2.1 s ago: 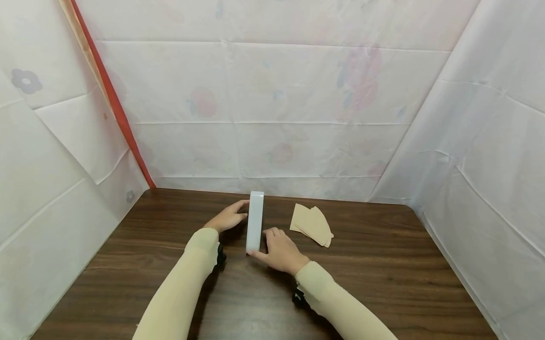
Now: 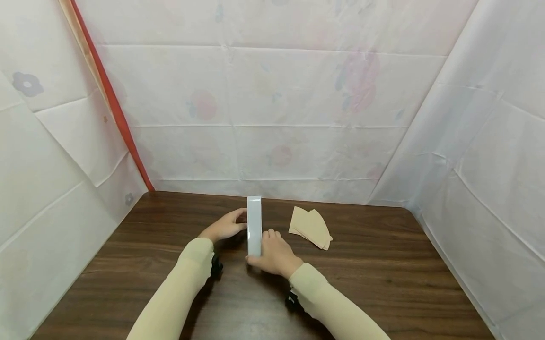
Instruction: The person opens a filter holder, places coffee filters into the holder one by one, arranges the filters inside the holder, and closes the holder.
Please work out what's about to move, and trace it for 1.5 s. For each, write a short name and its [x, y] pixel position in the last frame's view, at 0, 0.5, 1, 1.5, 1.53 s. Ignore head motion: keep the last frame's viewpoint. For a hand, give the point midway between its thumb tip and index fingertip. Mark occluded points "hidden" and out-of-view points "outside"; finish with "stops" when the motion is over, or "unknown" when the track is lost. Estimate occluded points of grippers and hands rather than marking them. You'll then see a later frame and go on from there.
white filter holder with hinged lid: [254, 228] [255, 230] [258, 234] stops
left hand: [243, 218] [243, 221] [243, 225] [245, 230] [245, 230]
right hand: [247, 250] [250, 254] [255, 257] [261, 259] [261, 259]

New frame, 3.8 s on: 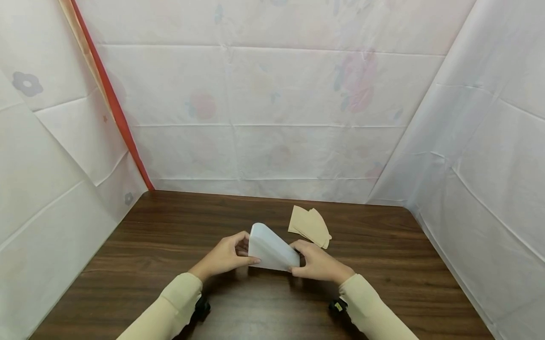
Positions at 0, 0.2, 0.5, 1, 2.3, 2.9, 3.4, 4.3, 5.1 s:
white filter holder with hinged lid: [270, 251] [271, 252] [272, 256] [273, 260] stops
left hand: [250, 256] [251, 258] [251, 261] [253, 264] stops
right hand: [281, 262] [282, 264] [283, 266] [284, 270] [283, 270] [277, 265] [267, 257] [249, 248] [249, 248]

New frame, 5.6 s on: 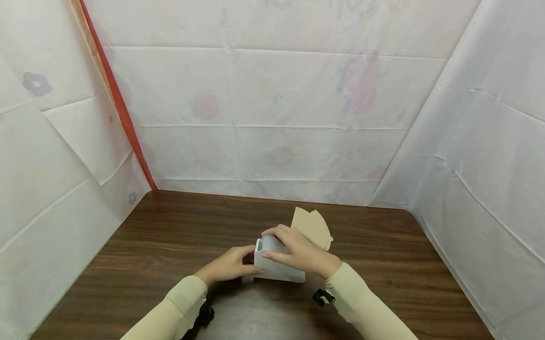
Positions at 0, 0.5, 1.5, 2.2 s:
white filter holder with hinged lid: [276, 263] [278, 262] [287, 266] [292, 269]
right hand: [255, 247] [274, 244] [311, 247] [326, 252]

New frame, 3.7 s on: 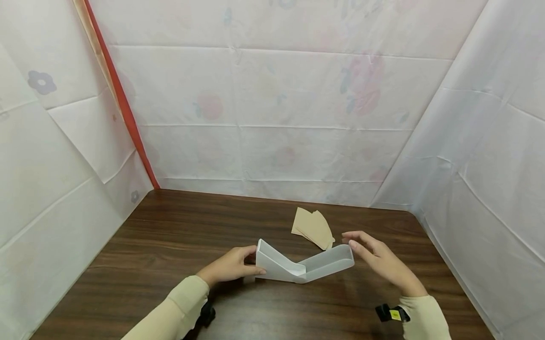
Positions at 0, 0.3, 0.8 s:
right hand: [340, 241] [340, 237] [333, 232]

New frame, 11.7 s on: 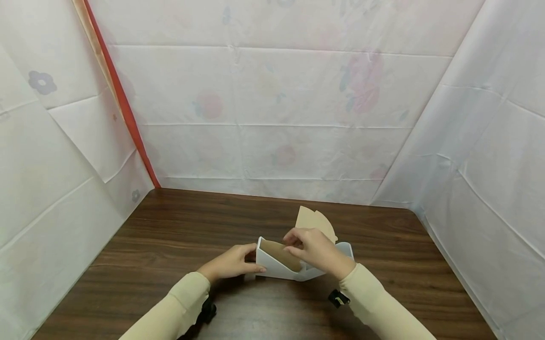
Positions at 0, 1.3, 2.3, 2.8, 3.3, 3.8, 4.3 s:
right hand: [278, 247] [321, 216] [320, 219] [315, 219] [312, 221] stops

